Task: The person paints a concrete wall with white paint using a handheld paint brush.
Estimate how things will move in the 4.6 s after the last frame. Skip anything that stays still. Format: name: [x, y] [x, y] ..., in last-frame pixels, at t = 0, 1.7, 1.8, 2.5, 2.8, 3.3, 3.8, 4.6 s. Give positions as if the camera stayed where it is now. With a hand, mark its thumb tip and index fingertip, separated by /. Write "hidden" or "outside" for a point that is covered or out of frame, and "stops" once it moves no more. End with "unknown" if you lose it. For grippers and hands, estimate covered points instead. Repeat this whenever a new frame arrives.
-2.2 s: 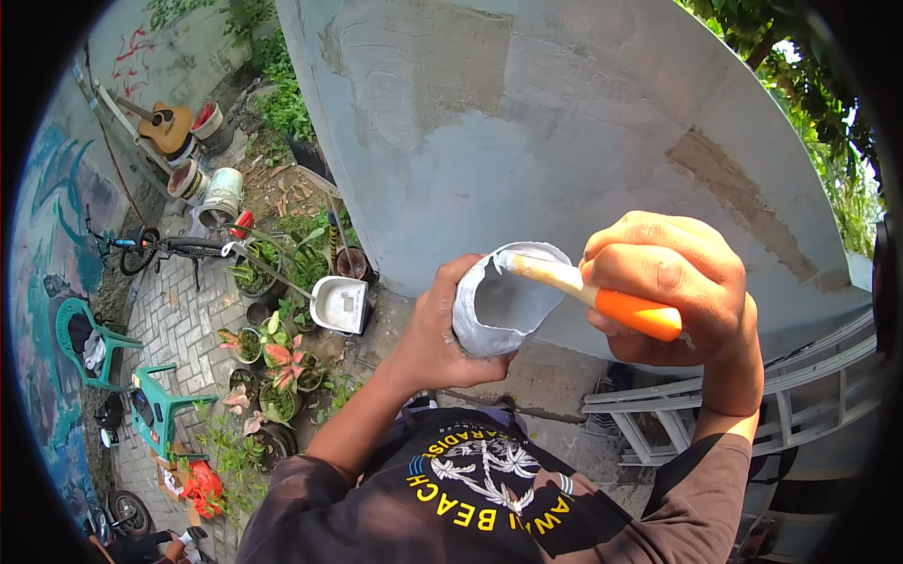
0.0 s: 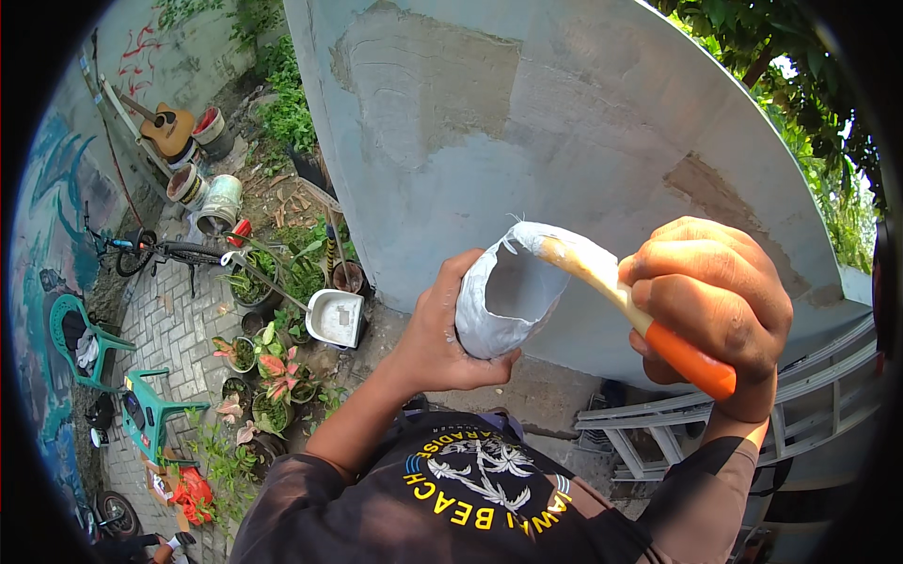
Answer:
paint-covered plastic cup: hidden [488, 291] [490, 292] [493, 301] [484, 302] [488, 307] [488, 295] [476, 278]
paint brush with orange-tipped wooden handle: [610, 289] [556, 245] [556, 242] [547, 247] [545, 276] [553, 289] [557, 280] [562, 266]
right hand: [602, 337]/[634, 302] [531, 219]/[593, 165] [525, 211]/[587, 167] [575, 225]/[596, 192] [630, 310]/[636, 218] [656, 370]/[654, 283] [621, 341]/[643, 273] [616, 341]/[652, 257]

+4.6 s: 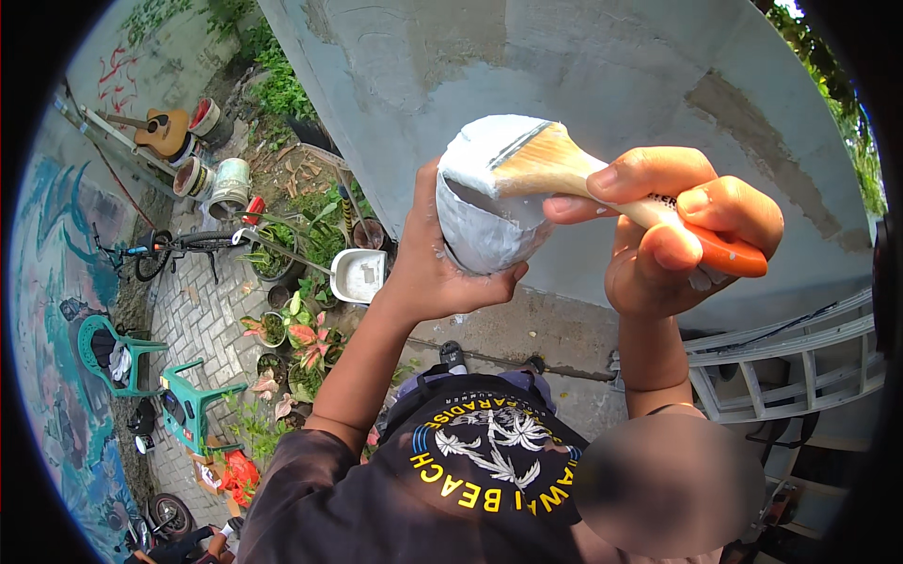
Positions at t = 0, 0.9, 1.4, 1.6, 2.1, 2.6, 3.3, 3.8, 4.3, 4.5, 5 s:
paint-covered plastic cup: [491, 211] [500, 219] [491, 215] [493, 215] [500, 216] [496, 222] [473, 206] [486, 198] [509, 191] [503, 189] [441, 146]
paint brush with orange-tipped wooden handle: [590, 178] [606, 199] [597, 186] [600, 190] [605, 195] [599, 198] [565, 168] [618, 127] [660, 110] [647, 103] [552, 53]
left hand: [515, 269]/[469, 151] [510, 284]/[474, 159] [512, 267]/[464, 153] [516, 264]/[467, 151] [521, 268]/[469, 147] [515, 272]/[466, 153] [502, 255]/[442, 143] [519, 240]/[452, 143] [539, 233]/[469, 145] [534, 231]/[461, 146] [472, 192]/[408, 108]
right hand: [668, 272]/[697, 166] [710, 293]/[728, 205] [724, 262]/[719, 172] [747, 268]/[725, 176] [754, 277]/[731, 189] [729, 267]/[719, 195] [689, 186]/[695, 141] [704, 118]/[709, 71] [752, 110]/[746, 64] [735, 106]/[730, 65] [649, 47]/[651, 10]

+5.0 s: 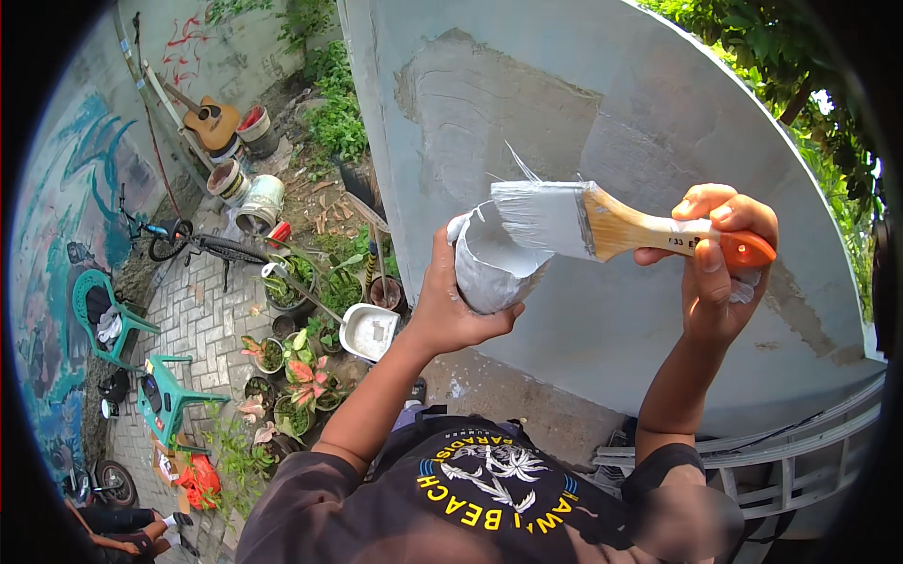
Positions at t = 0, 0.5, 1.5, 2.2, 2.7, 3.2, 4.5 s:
paint-covered plastic cup: [498, 259] [435, 202] [380, 229] [379, 225] [365, 234] [369, 241] [342, 254]
paint brush with orange-tipped wooden handle: [629, 230] [492, 92] outside outside [389, 124] [373, 48] [387, 185]
left hand: [515, 307]/[476, 215] [443, 253]/[416, 168] [390, 271]/[364, 201] [387, 266]/[361, 197] [375, 273]/[353, 209] [377, 278]/[353, 213] [353, 293]/[324, 228]
right hand: [706, 245]/[719, 207] [566, 81]/[573, 39] outside [359, 17]/[321, 10] [397, 175]/[376, 155] [386, 49]/[378, 30] [401, 204]/[393, 189]

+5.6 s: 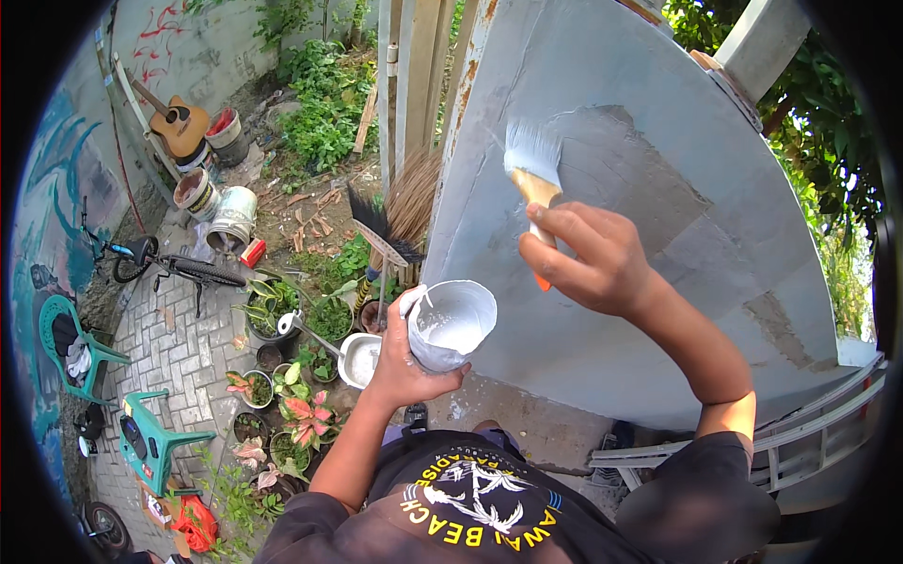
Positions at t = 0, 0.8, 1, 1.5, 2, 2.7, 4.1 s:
paint brush with orange-tipped wooden handle: [536, 195] [503, 235] [556, 166] [575, 159] [476, 279] [692, 48] [639, 101]
right hand: [535, 261]/[527, 247] [518, 257]/[510, 240] [574, 193]/[569, 175] [566, 244]/[566, 221] [488, 304]/[481, 292] [685, 95]/[710, 64] [646, 133]/[659, 108]

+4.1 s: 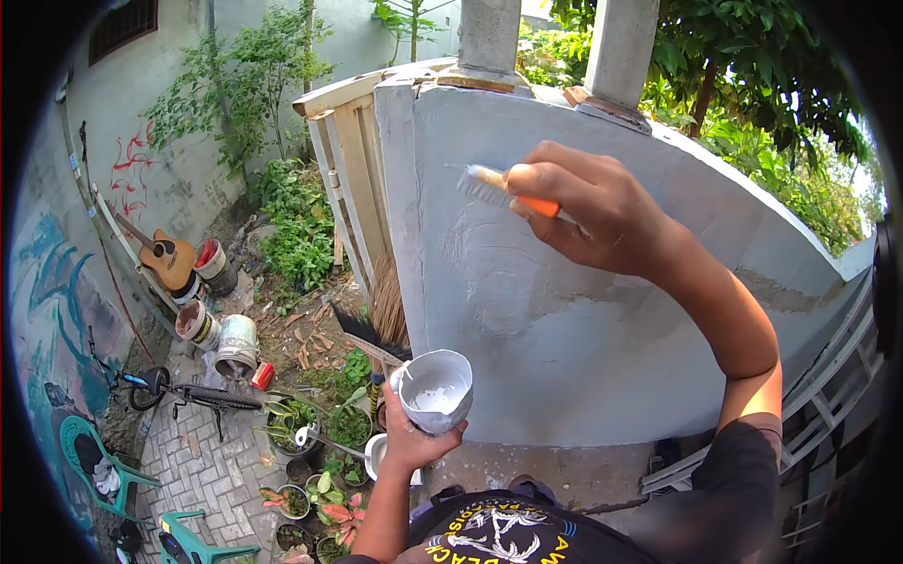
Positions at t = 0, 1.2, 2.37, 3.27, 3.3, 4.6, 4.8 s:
paint brush with orange-tipped wooden handle: [504, 186] [488, 298] [512, 297] [622, 95] [623, 101] [569, 132] [717, 160]
left hand: [462, 425]/[411, 369] [467, 429]/[421, 369] [463, 419]/[416, 354] [454, 416]/[406, 348] [453, 417]/[405, 348] [455, 440]/[413, 364] [469, 441]/[428, 363]
right hand: [521, 207]/[516, 188] [508, 322]/[495, 310] [518, 346]/[516, 331] [636, 138]/[635, 112] [637, 150]/[633, 128] [581, 139]/[583, 111] [654, 120]/[672, 84]

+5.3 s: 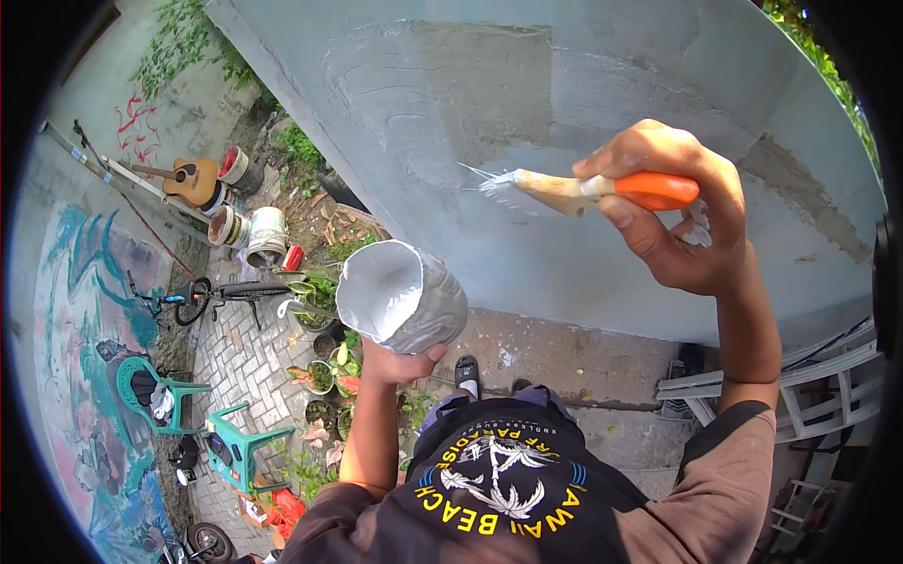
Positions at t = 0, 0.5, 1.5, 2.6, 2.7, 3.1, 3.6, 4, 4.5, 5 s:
paint-covered plastic cup: [401, 296] [486, 295] [613, 314] [608, 293] [614, 291] [625, 297] [607, 302] [585, 292] [569, 278] [488, 285]
paint brush with orange-tipped wooden handle: [581, 190] [743, 216] [714, 328] [731, 328] [738, 335] [745, 354] [704, 325] [736, 315] [731, 298] [603, 260]
left hand: [449, 348]/[421, 279] [522, 350]/[487, 279] [618, 364]/[580, 259] [618, 351]/[598, 255] [624, 351]/[600, 250] [634, 357]/[614, 254] [617, 356]/[589, 264] [603, 344]/[561, 255] [594, 336]/[544, 245] [516, 336]/[461, 255]
right hand: [608, 204]/[608, 163] [819, 235]/[815, 186] [728, 318]/[731, 287] [716, 350]/[737, 339] [716, 368]/[743, 379] [731, 384]/[768, 392] [716, 346]/[730, 355] [780, 352]/[790, 302] [799, 327]/[812, 264] [700, 289]/[705, 197]

